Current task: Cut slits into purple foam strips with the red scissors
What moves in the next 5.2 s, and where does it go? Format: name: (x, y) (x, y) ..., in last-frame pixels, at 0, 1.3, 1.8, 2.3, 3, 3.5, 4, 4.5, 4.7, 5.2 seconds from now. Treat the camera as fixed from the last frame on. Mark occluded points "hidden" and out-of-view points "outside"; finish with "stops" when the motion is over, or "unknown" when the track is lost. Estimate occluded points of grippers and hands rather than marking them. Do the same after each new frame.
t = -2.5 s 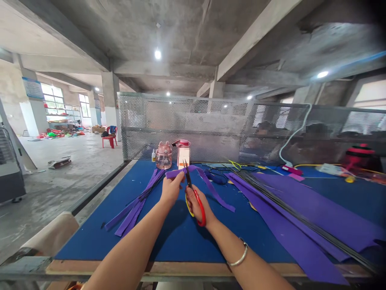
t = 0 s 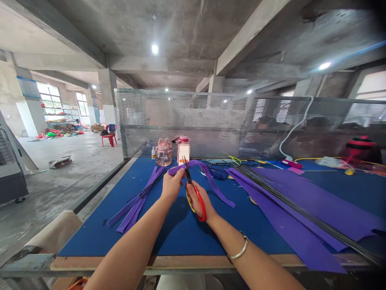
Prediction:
purple foam strip: (207, 172) (202, 173) (204, 174) (205, 176) (203, 178) stops

